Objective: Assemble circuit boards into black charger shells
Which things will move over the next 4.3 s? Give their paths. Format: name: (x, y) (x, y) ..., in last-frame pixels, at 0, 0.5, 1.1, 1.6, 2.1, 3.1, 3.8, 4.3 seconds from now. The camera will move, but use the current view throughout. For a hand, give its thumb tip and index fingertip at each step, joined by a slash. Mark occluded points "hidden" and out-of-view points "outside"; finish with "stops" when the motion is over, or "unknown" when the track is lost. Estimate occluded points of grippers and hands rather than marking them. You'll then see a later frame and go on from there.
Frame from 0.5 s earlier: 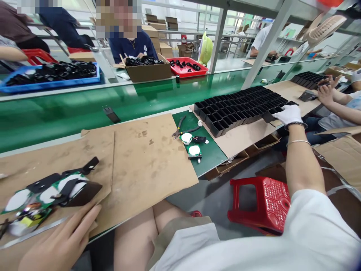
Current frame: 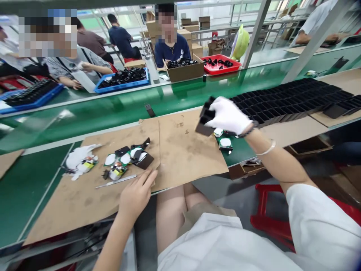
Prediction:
black charger shell: (204, 127) (180, 145) (181, 149) (170, 160) (172, 159) (174, 158) (174, 158) (175, 161)
pair of black charger shells: (209, 111) (184, 133) stops
green circuit board with white pad: (225, 143) (225, 142) (224, 141) (211, 148) (206, 133) (212, 151) (213, 151) (209, 146)
left hand: (146, 181)/(157, 172) (175, 179)/(175, 163) (186, 155)/(182, 152) (177, 163)/(172, 159) (178, 163)/(170, 154) (179, 163)/(172, 154) (181, 163)/(167, 149) (185, 169)/(174, 155)
right hand: (207, 123)/(211, 118) (202, 133)/(207, 127) (221, 147)/(223, 144) (200, 146)/(208, 143) (204, 135)/(207, 135) (214, 144)/(214, 137) (208, 154)/(212, 150) (211, 142)/(207, 140)

